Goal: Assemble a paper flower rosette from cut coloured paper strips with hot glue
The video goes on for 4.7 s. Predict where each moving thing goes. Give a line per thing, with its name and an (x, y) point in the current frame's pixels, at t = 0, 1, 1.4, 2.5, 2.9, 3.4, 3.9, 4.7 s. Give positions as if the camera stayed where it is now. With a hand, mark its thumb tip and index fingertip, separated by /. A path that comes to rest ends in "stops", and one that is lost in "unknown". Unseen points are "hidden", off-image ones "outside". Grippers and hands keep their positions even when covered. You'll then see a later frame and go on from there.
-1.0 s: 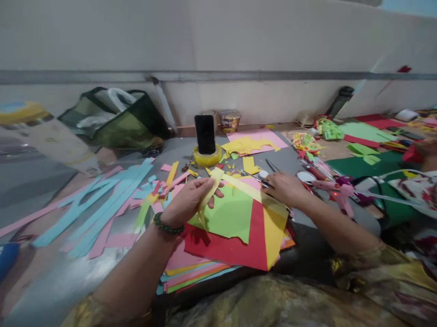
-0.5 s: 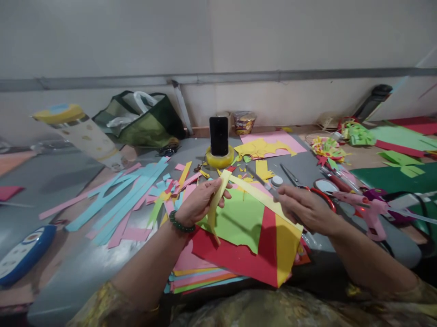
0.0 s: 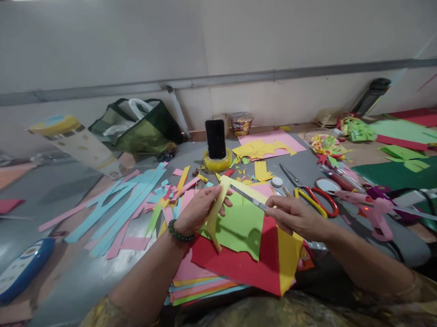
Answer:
pale yellow paper strip: (218, 201) (219, 200) (215, 194) (230, 201) (234, 199) (231, 197) (223, 193) (230, 192)
metal craft knife: (254, 201) (265, 185) (264, 218) stops
left hand: (228, 184)/(231, 196) (233, 190)/(229, 202) (231, 186)/(225, 192) (241, 202)/(237, 211) (238, 201)/(239, 210) (239, 200)/(234, 208) (230, 190)/(221, 202) (238, 199)/(234, 205)
right hand: (262, 210)/(270, 220) (269, 195)/(276, 206) (249, 204)/(253, 205) (232, 192)/(239, 195) (236, 192)/(242, 188) (233, 195)/(238, 189) (225, 203)/(232, 206) (245, 200)/(251, 200)

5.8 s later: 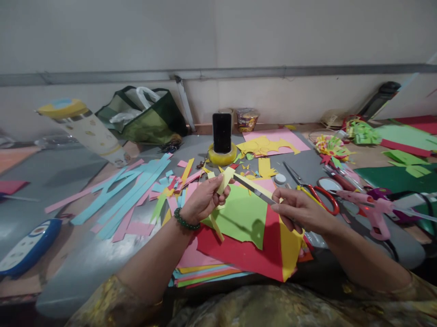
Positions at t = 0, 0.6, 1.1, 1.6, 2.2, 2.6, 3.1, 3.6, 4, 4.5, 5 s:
pale yellow paper strip: (226, 180) (226, 179) (240, 191) (238, 194) (230, 185) (232, 187) (248, 189) (237, 190) (246, 205) (251, 204) (253, 204)
metal craft knife: (261, 194) (260, 193) (263, 198) (262, 196) (273, 179) (266, 187) hidden hidden hidden hidden hidden
left hand: (231, 170)/(230, 184) (230, 169)/(231, 183) (246, 187)/(242, 200) (246, 192)/(244, 203) (240, 183)/(234, 195) (243, 189)/(234, 197) (241, 186)/(239, 192) (241, 190)/(236, 194) (256, 203)/(250, 207) (262, 207)/(250, 215) (259, 208)/(252, 218)
right hand: (268, 208)/(277, 209) (267, 207)/(277, 208) (260, 203)/(269, 206) (263, 204)/(273, 208) (270, 191)/(284, 196) (270, 191)/(273, 192) (265, 188)/(270, 193) (252, 203)/(243, 201) (249, 207)/(250, 212) (250, 205)/(257, 209) (251, 208)/(255, 198)

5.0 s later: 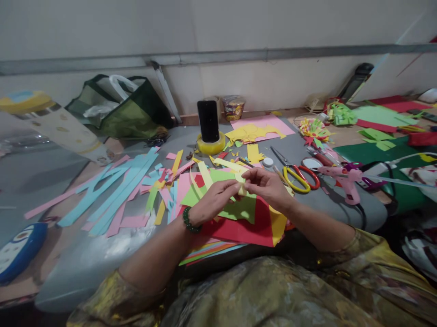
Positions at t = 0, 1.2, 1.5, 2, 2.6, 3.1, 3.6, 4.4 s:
pale yellow paper strip: (241, 184) (236, 179) (235, 179) (233, 179) (226, 181) (230, 181) stops
yellow-handled scissors: (289, 171) (289, 171) (290, 170) (309, 164) (276, 195) (275, 203) (272, 203) (290, 179)
left hand: (247, 187)/(242, 198) (245, 182)/(231, 184) (242, 182)/(228, 181) (241, 183)/(229, 184) (233, 182)/(223, 182) (233, 188)/(221, 182) (233, 186)/(224, 183) (238, 181)/(226, 181)
right hand: (239, 187)/(243, 179) (266, 177)/(266, 173) (303, 178)/(300, 175) (307, 171)/(315, 156) (291, 225)/(263, 184) (293, 232)/(255, 198) (281, 232)/(255, 206) (291, 179)/(293, 174)

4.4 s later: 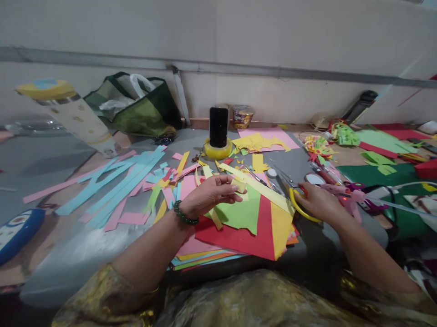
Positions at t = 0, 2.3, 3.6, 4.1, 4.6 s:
pale yellow paper strip: (240, 187) (252, 204) stops
pink hot glue gun: (348, 197) (387, 194) hidden (286, 202) (284, 203)
left hand: (246, 189)/(232, 188) (242, 208)/(254, 211) (242, 207)/(253, 210) stops
right hand: (295, 192)/(296, 187) (355, 193)/(363, 200) unknown

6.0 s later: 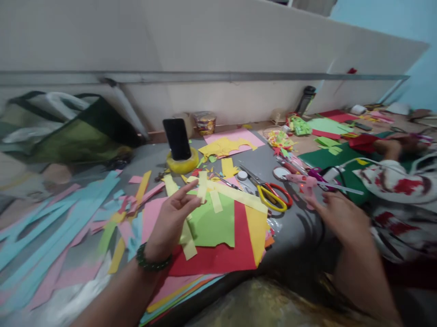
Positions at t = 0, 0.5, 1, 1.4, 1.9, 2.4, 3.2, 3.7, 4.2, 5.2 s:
pale yellow paper strip: (202, 186) (205, 189) (201, 195) (203, 195) (205, 197) (209, 199) (207, 196) (207, 193) (213, 194) (209, 192)
multicoloured paper rosette: (117, 215) (117, 215) (117, 215) (117, 215) (117, 215) (117, 215) (117, 215) (116, 215) (66, 209) (211, 219)
left hand: (207, 196)/(200, 181) (210, 202)/(204, 197) (202, 194)/(199, 205) (206, 196)/(205, 202) (206, 199)/(208, 205) (206, 200)/(208, 208) (173, 191)/(171, 184) (114, 217)/(95, 219) (72, 203)/(42, 214) (219, 204)/(217, 191)
right hand: (302, 193)/(311, 203) (218, 199)/(199, 204) (202, 209)/(198, 213) (201, 202)/(208, 203) (201, 198)/(211, 198) (205, 199)/(208, 194) (202, 200)/(215, 197) (204, 198)/(215, 193) (213, 188)/(220, 186) (215, 200)/(215, 203)

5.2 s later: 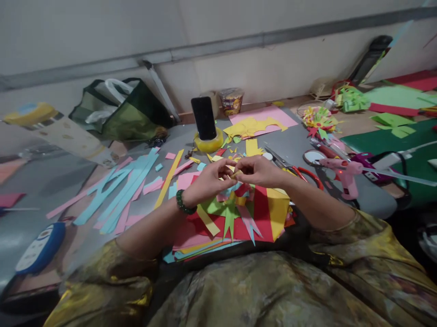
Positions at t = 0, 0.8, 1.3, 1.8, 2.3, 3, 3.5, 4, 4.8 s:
pink hot glue gun: (345, 171) (351, 167) (356, 176) (377, 174) (306, 156) (257, 182) (259, 181) (255, 185) (260, 187)
left hand: (241, 182)/(239, 170) (227, 207)/(226, 218) (229, 207)/(227, 218) (229, 210)/(229, 220) (226, 210)/(233, 216) (231, 209)/(232, 216) stops
right hand: (237, 178)/(237, 180) (331, 172)/(346, 180) (345, 182)/(353, 194) (346, 189)/(359, 187) (289, 177)/(301, 176) (252, 185)/(258, 193) (255, 185)/(257, 190) (255, 188)/(258, 194) (262, 191)/(259, 195)

